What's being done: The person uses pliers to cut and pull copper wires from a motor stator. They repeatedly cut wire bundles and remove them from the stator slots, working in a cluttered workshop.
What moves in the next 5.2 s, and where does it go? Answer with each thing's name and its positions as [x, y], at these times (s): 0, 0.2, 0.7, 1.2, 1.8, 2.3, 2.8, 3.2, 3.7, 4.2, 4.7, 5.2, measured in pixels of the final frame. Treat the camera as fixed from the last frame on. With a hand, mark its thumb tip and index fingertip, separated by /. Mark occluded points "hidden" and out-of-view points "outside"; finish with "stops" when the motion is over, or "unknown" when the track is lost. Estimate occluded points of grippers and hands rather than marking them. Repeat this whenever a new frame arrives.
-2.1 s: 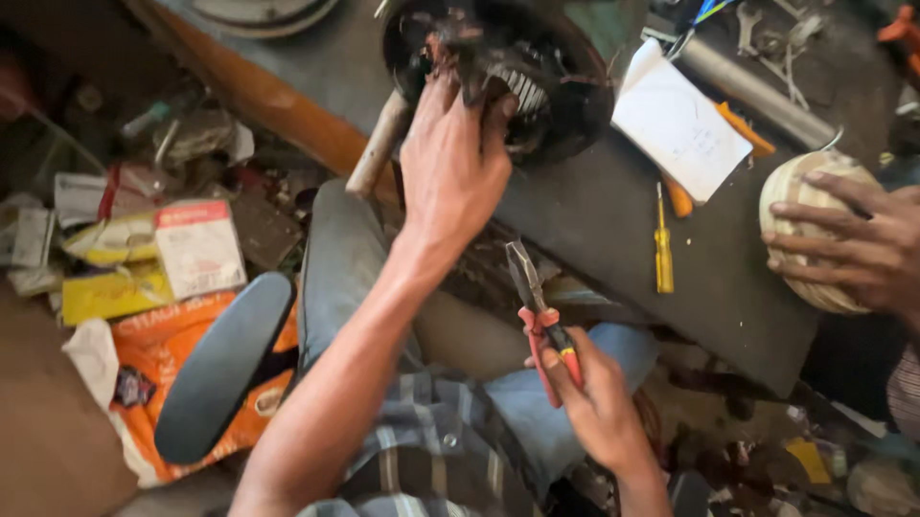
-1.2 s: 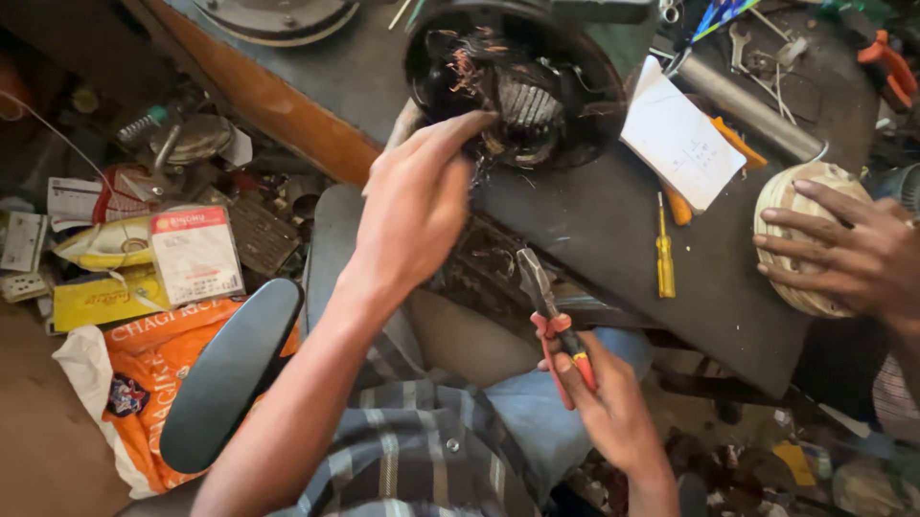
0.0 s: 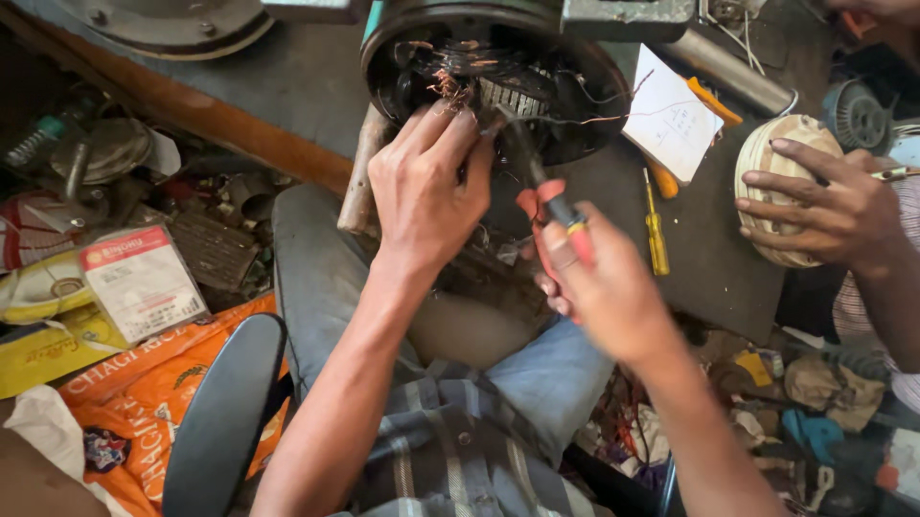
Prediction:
red-handled pliers: [543, 198] [546, 209] [540, 283] [613, 300] [603, 190] stops
bundle of blackened copper wire: [482, 115] [488, 126] [469, 210] [462, 203] [462, 203] [467, 197] [464, 199] [460, 196] [475, 192] [477, 198] [464, 203] [462, 204]
left hand: [481, 135]/[475, 134] [485, 151]/[482, 147] [482, 256]/[479, 247] [452, 275]/[448, 269] [460, 345]/[467, 335] [466, 230]/[440, 189] [463, 222]/[458, 194] [446, 193]/[453, 209] [454, 204]/[467, 213] [458, 217]/[461, 190] [446, 216]/[440, 196] [445, 202]/[469, 214]
right hand: [547, 232]/[537, 226] [541, 255]/[551, 220] [562, 308]/[555, 281] [605, 320]/[611, 297] [572, 269]/[619, 240] [630, 251]/[632, 237] [504, 220]/[504, 206] [505, 221]/[497, 207] [456, 171]/[471, 180] [495, 197]/[504, 183] [449, 224]/[457, 217] [483, 209]/[487, 203]

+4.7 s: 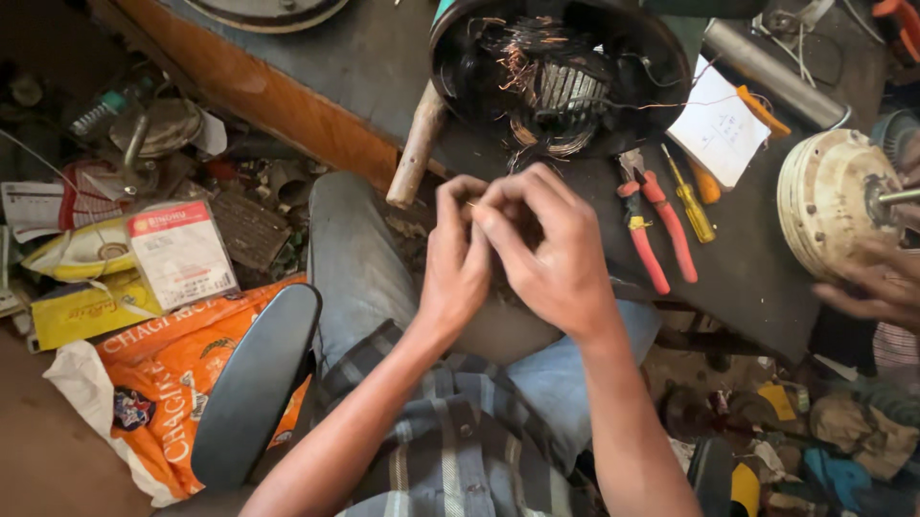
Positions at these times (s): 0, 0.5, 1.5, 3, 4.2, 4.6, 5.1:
red-handled pliers: [641, 190] [641, 190] [641, 190] [641, 190] [641, 190] [641, 190] [642, 214]
bundle of blackened copper wire: [503, 194] [499, 196] [510, 224] [543, 246] [500, 212] [504, 185] [517, 139]
left hand: [486, 204]/[480, 185] [486, 190]/[508, 204] [506, 214]/[497, 215] [573, 206]/[597, 177] [513, 222]/[525, 218] [500, 201]/[488, 208] [536, 155]/[520, 141]
right hand: [492, 210]/[500, 203] [521, 201]/[527, 195] [518, 227]/[513, 233] [534, 245]/[556, 217] [501, 266]/[507, 232] [614, 257]/[652, 225] [640, 277]/[664, 244]

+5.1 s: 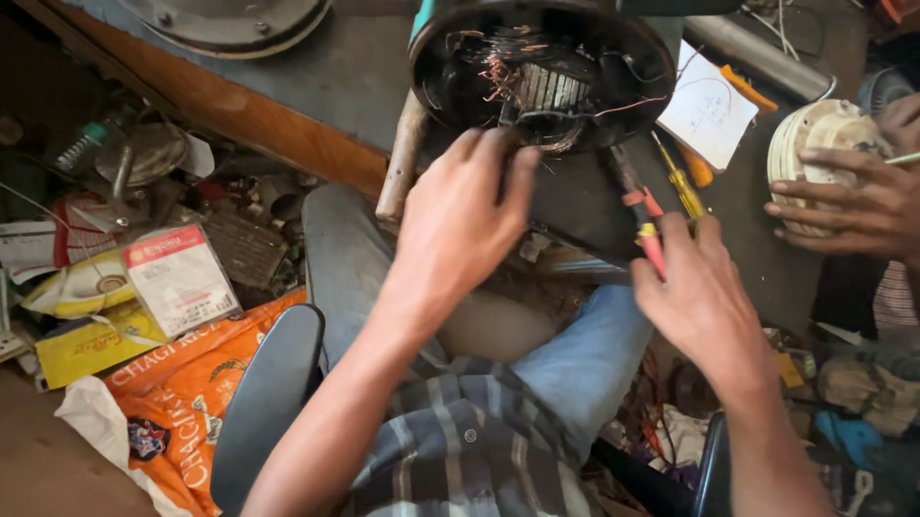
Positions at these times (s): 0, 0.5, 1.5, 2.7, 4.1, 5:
red-handled pliers: [638, 198] [621, 246] [634, 200] [602, 180] [581, 183] [577, 165]
bundle of blackened copper wire: [506, 136] [504, 115] [520, 143] [510, 149] stops
left hand: [527, 154]/[510, 140] [517, 112]/[503, 104] [526, 160]/[527, 146] [533, 146]/[528, 131] [533, 140]/[522, 129] [533, 144]/[523, 138]
right hand: [642, 263]/[663, 227] [653, 311]/[624, 269] [666, 237]/[672, 256] [635, 209]/[618, 240] [584, 238]/[620, 221] [593, 222]/[621, 199]

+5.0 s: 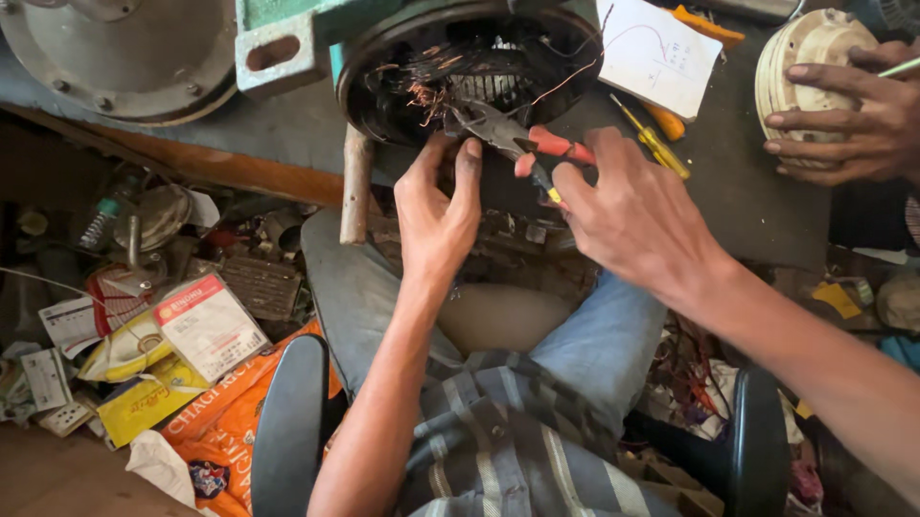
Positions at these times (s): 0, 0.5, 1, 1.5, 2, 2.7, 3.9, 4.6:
red-handled pliers: [535, 149] [548, 160] [559, 248] [561, 278] [584, 265] [549, 200] [538, 156] [534, 188]
bundle of blackened copper wire: [451, 146] [458, 146] [465, 116] [452, 156] [470, 172] [446, 151] stops
left hand: [473, 143]/[466, 138] [454, 157]/[450, 133] [485, 120]/[467, 118] [477, 154]/[471, 156] [490, 219]/[477, 198] [460, 149]/[439, 131] [463, 148]/[446, 128] [459, 134]/[437, 119]
right hand: [550, 205]/[572, 177] [573, 209]/[581, 183] [580, 288]/[573, 258] [578, 317]/[589, 302] [609, 308]/[582, 269] [578, 226]/[582, 252] [561, 190]/[597, 215] [591, 197]/[531, 194]

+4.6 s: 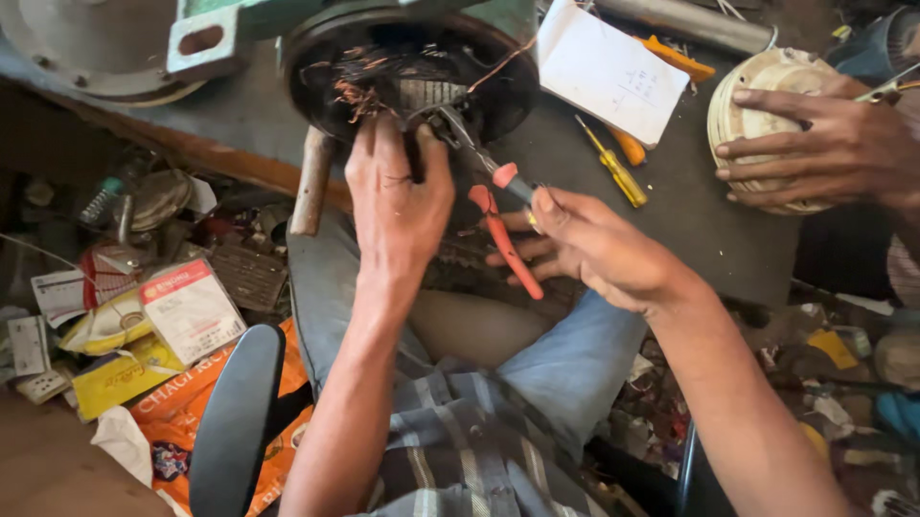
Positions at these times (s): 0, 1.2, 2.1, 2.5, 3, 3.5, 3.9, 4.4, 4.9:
red-handled pliers: [494, 185] [492, 186] [473, 182] [475, 190] [474, 183] [477, 181] [463, 165] [456, 176] [463, 162]
bundle of blackened copper wire: [413, 149] [409, 147] [399, 154] [398, 168] [399, 169] [398, 176] [400, 176] [402, 179] [399, 184]
left hand: [422, 129]/[402, 112] [421, 131]/[409, 121] [412, 145]/[402, 134] [410, 156]/[402, 140] [412, 163]/[408, 145] [410, 163]/[412, 155] [414, 162]/[412, 153] [419, 166]/[412, 158] [418, 165]/[418, 158]
right hand: [544, 195]/[495, 192] [488, 234]/[490, 194] [463, 238]/[473, 192] [469, 235]/[490, 219] [472, 228]/[488, 203] [506, 199]/[480, 215] [503, 170]/[452, 191] [455, 220]/[481, 229] [507, 173]/[457, 184]

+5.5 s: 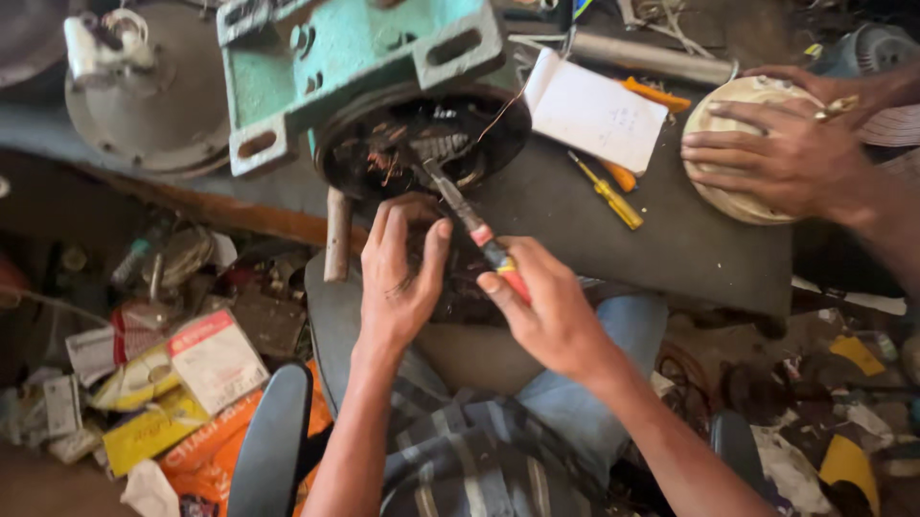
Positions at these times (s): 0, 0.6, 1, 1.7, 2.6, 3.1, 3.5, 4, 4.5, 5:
red-handled pliers: [483, 236] [534, 281] [561, 259] [557, 191] stops
bundle of blackened copper wire: [417, 233] [419, 202] [434, 255] [445, 277] [524, 392] [556, 349] [553, 344] [593, 361] [567, 344] [574, 339]
left hand: [444, 223]/[428, 211] [435, 186]/[419, 192] [449, 233]/[436, 239] [454, 258]/[443, 266] [554, 437]/[545, 328] [564, 366]/[547, 354] [580, 363]/[554, 311] [577, 379]/[575, 331] [574, 363]/[560, 334] [559, 380]/[559, 331]
right hand: [484, 280]/[490, 245] [554, 319]/[535, 280] [570, 296]/[575, 289] [522, 188]/[547, 129] [568, 421]/[546, 361] [596, 349]/[598, 339] [555, 414]/[573, 348] [582, 394]/[607, 352] [590, 370]/[583, 348] [682, 393]/[617, 307]

